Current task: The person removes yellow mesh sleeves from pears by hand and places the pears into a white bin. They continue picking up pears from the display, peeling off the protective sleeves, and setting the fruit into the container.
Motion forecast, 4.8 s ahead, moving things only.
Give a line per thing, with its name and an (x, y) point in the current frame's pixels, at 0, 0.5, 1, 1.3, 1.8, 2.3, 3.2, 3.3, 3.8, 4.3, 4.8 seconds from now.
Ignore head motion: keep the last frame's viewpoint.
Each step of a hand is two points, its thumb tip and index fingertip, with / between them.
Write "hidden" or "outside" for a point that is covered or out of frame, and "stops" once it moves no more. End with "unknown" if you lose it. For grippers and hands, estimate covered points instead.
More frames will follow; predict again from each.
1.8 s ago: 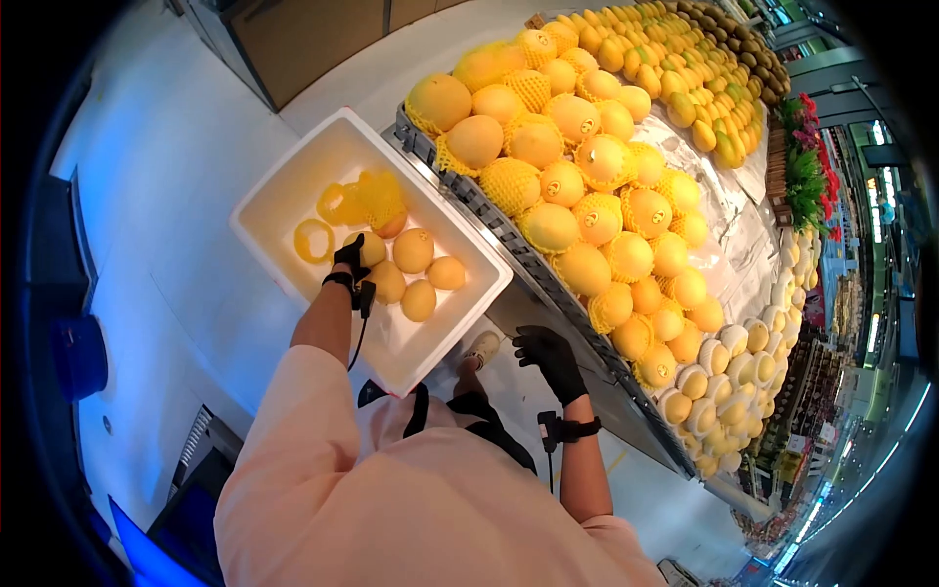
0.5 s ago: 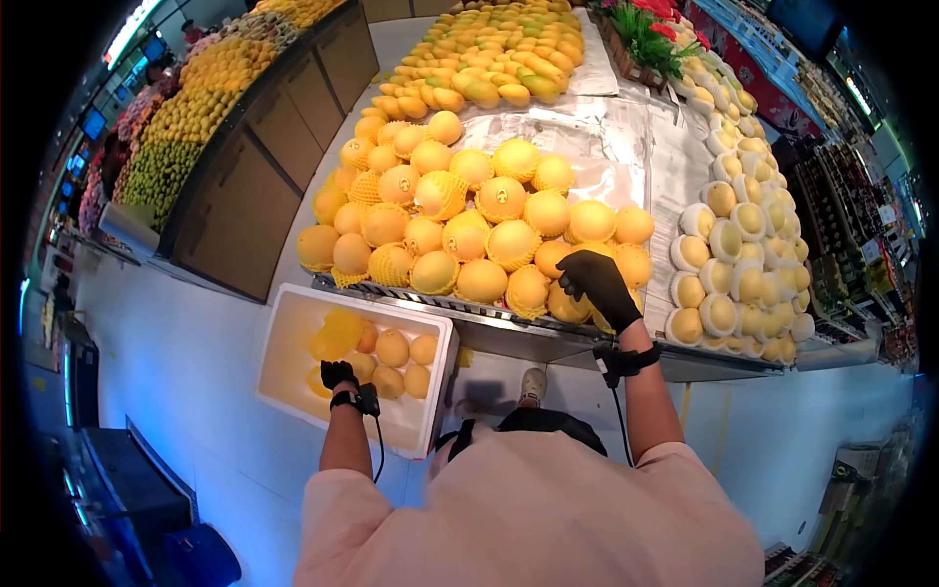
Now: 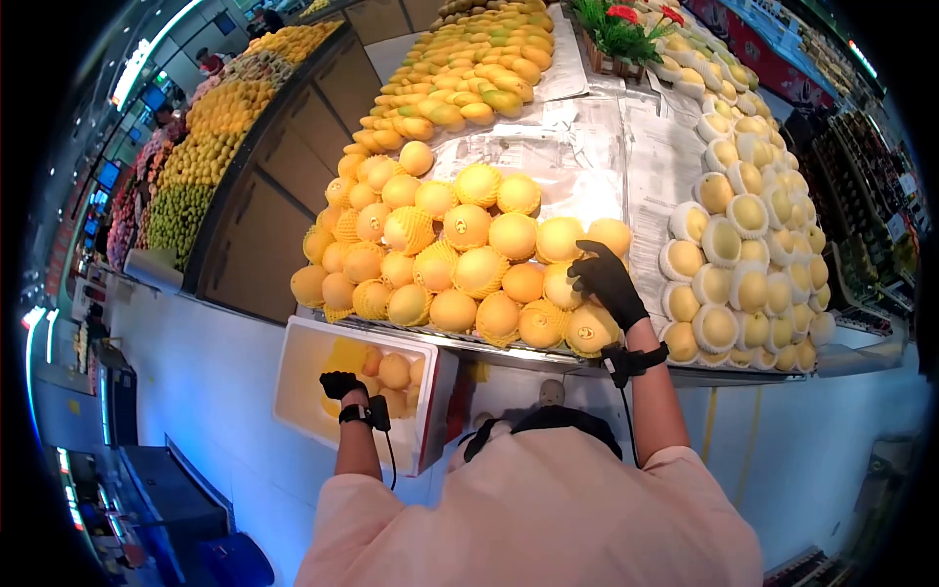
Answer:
round yellow pear: (518, 194) (518, 194) (518, 194) (510, 189) (514, 189) (523, 182) (497, 244) (497, 248) (481, 256) (470, 275) (508, 291)
yellow mesh sleeve: (518, 200) (518, 200) (518, 200) (506, 192) (508, 191) (517, 185) (475, 242) (472, 245) (449, 237) (452, 234) (531, 246)
left hand: (351, 383)/(350, 386) (354, 323)/(364, 338) (366, 299)/(372, 315) (384, 313)/(386, 325) (375, 318)/(374, 324) (403, 300)/(405, 294) (453, 237)/(486, 231) (451, 240)/(480, 234) (444, 258)/(452, 242) (456, 268)/(467, 252) (515, 309)/(492, 262)
right hand: (578, 266)/(576, 248) (574, 247)/(570, 236) (519, 207)/(535, 176) (498, 209)/(515, 172) (502, 208)/(519, 180) (517, 195)/(527, 164) (498, 264)/(509, 243) (494, 259)/(499, 246) (478, 279)/(492, 233) (472, 296)/(483, 240) (544, 254)/(547, 244)

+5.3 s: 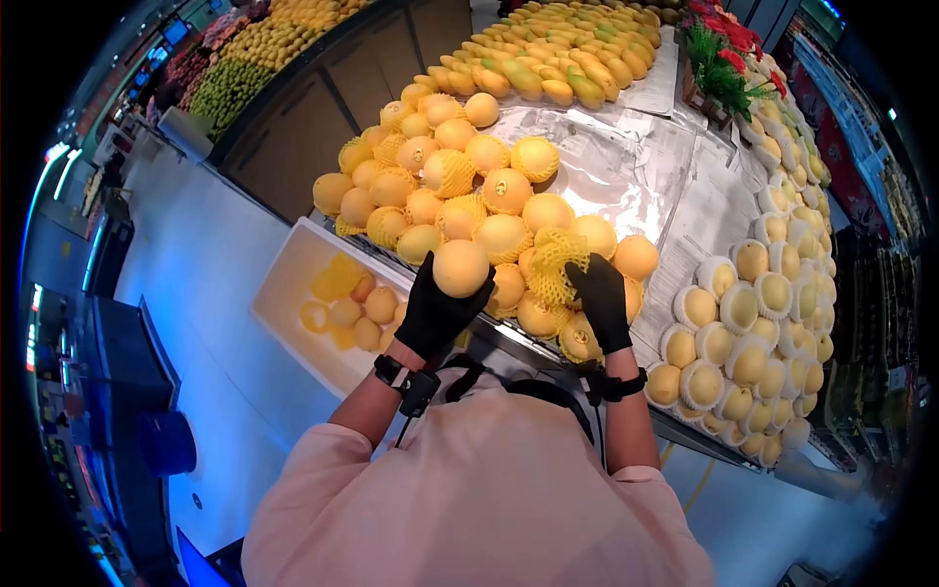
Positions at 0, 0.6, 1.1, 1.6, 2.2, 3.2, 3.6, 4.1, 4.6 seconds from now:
round yellow pear: (461, 269) (304, 294) (251, 341) (277, 334) hidden (345, 353) stops
yellow mesh sleeve: (556, 266) (387, 284) (307, 308) (282, 336) stops
left hand: (497, 280)/(478, 259) (353, 297)/(338, 286) (283, 339)/(280, 331) (300, 330)/(299, 321) (382, 353)/(377, 354) (378, 357)/(373, 358) (357, 337)/(357, 342) (338, 294)/(342, 292) (368, 284)/(380, 285)
right hand: (569, 269)/(574, 270) (434, 284)/(452, 287) (347, 311)/(356, 309) (367, 318)/(367, 315) (403, 328)/(404, 323) (436, 320)/(435, 318) (457, 301)/(453, 309) (528, 246)/(528, 242) (529, 166)/(560, 143)

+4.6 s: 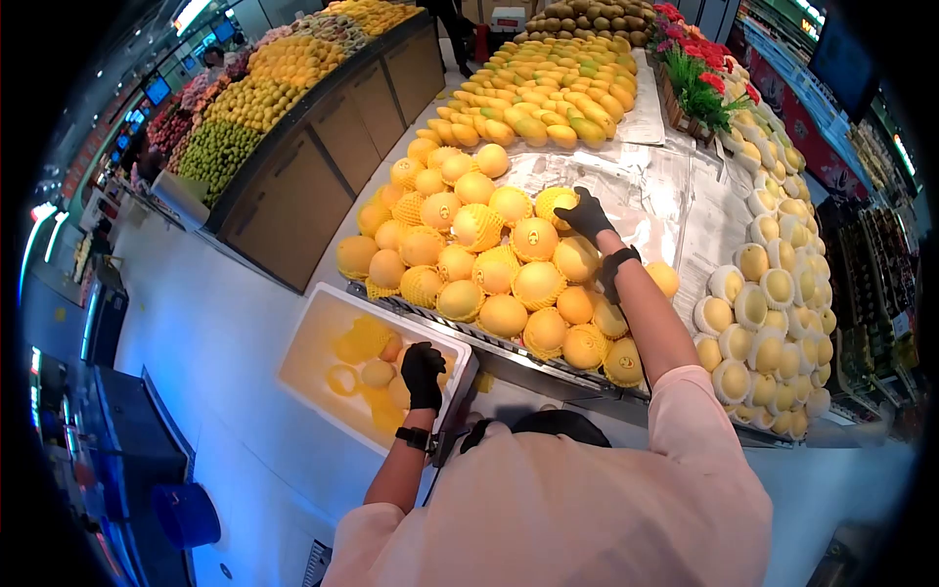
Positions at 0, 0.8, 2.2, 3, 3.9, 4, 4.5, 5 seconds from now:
round yellow pear: (556, 207) (592, 206) (597, 310) (570, 301) (577, 326) (573, 327) (579, 309) (574, 325)
yellow mesh sleeve: (555, 210) (590, 207) (597, 308) (563, 298) (567, 301) (565, 301) (584, 299) (606, 295)
left hand: (414, 344)/(427, 345) (463, 318)/(473, 314) (563, 301)/(569, 280) (533, 279)/(563, 280) (537, 290)/(554, 293) (540, 289)/(559, 293) (581, 302)/(584, 291) (582, 340)/(574, 290)
right hand: (555, 213)/(577, 187) (601, 202)/(597, 191) (599, 328)/(622, 288) (570, 324)/(597, 284) (588, 342)/(594, 302) (585, 348)/(596, 300) (581, 336)/(611, 295) (615, 299)/(613, 296)

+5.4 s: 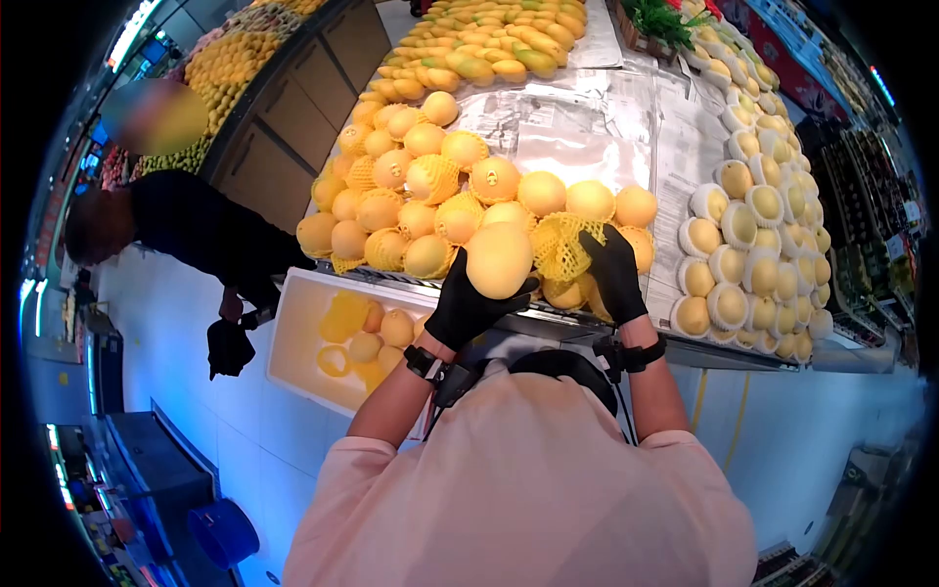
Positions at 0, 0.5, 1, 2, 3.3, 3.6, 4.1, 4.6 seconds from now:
round yellow pear: (499, 260) (428, 300) (365, 339) (328, 407) (381, 386) stops
yellow mesh sleeve: (562, 245) (565, 278) (500, 311) (332, 363) stops
left hand: (530, 297)/(509, 240) (441, 308)/(454, 285) (382, 347)/(394, 322) (330, 409)/(339, 393) (387, 374)/(378, 372) (390, 371)/(379, 361) (369, 370)/(363, 373) (375, 349)/(369, 353)
right hand: (583, 236)/(583, 230) (567, 266)/(570, 260) (481, 312)/(490, 295) (362, 334)/(344, 319) (436, 330)/(432, 328) (440, 328)/(438, 326) (464, 317)/(461, 315) (522, 292)/(516, 288)

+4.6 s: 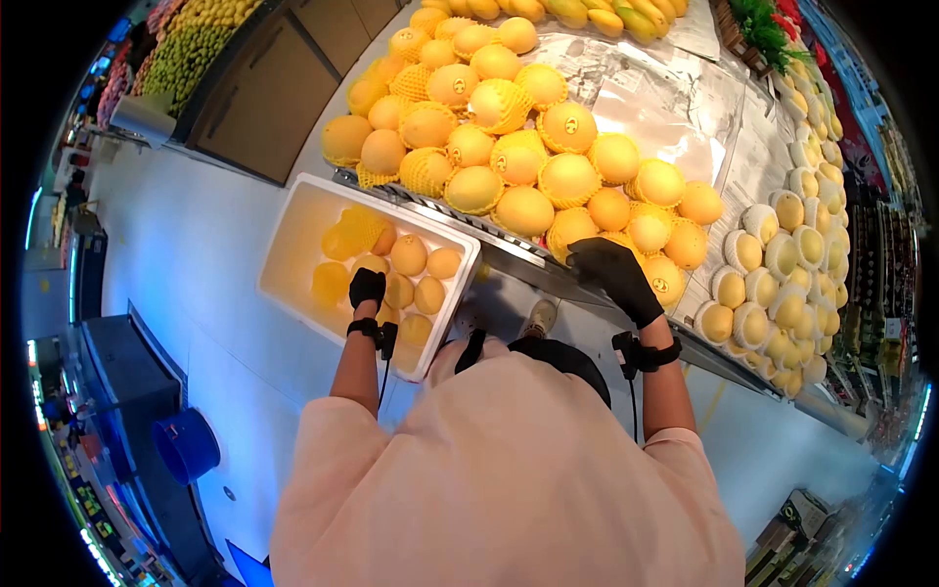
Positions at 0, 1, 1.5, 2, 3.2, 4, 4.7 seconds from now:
orange-yellow pear: (700, 203) (700, 203) (700, 199) (709, 199) (697, 238) (589, 242) (416, 260)
left hand: (383, 276)/(374, 279) (505, 176)/(507, 189) (537, 182)/(542, 199) (538, 185)/(548, 199) (706, 260)/(689, 206) (598, 276)/(571, 210) (430, 270)/(409, 240)
right hand: (584, 260)/(576, 253) (707, 223)/(727, 195) (690, 208)/(710, 186) (701, 208)/(717, 187) (701, 276)/(719, 209) (616, 262)/(601, 237) (497, 279)/(492, 255)

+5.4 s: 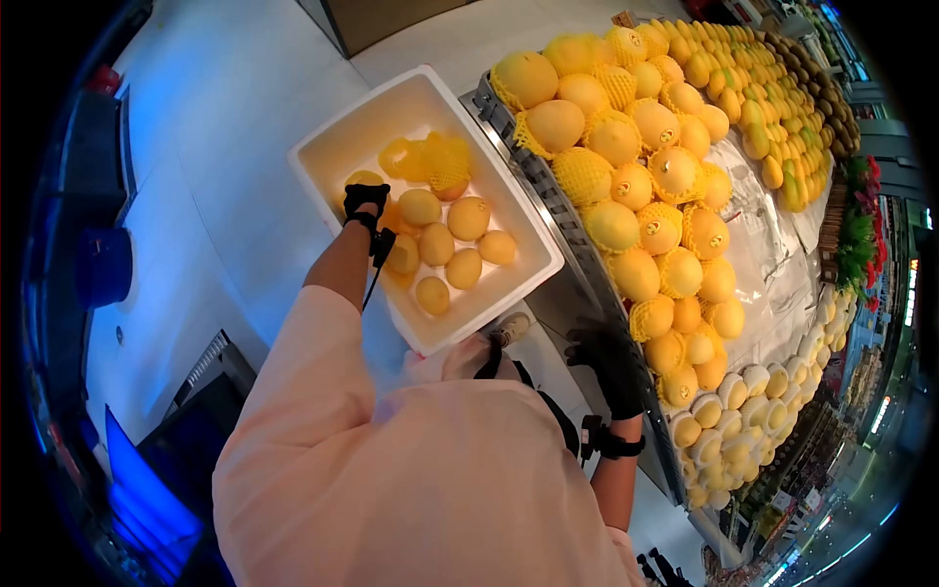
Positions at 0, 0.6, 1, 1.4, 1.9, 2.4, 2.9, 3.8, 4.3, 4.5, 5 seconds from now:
left hand: (390, 187)/(356, 188) (390, 202)/(381, 204) (382, 199)/(378, 199) (411, 190)/(405, 180) (561, 228)/(557, 249) (652, 299)/(632, 312) (676, 322)/(662, 339) (669, 323)/(673, 328) (639, 320)/(646, 327) stops
right hand: (584, 344)/(581, 321) (597, 349)/(595, 328) (632, 351)/(624, 337) (674, 368)/(667, 351) (696, 388)/(687, 387) (715, 412)/(708, 409) (717, 410)/(715, 404) (741, 370)/(765, 340) (717, 338)/(737, 297) (723, 340)/(732, 303) (732, 336)/(737, 303)

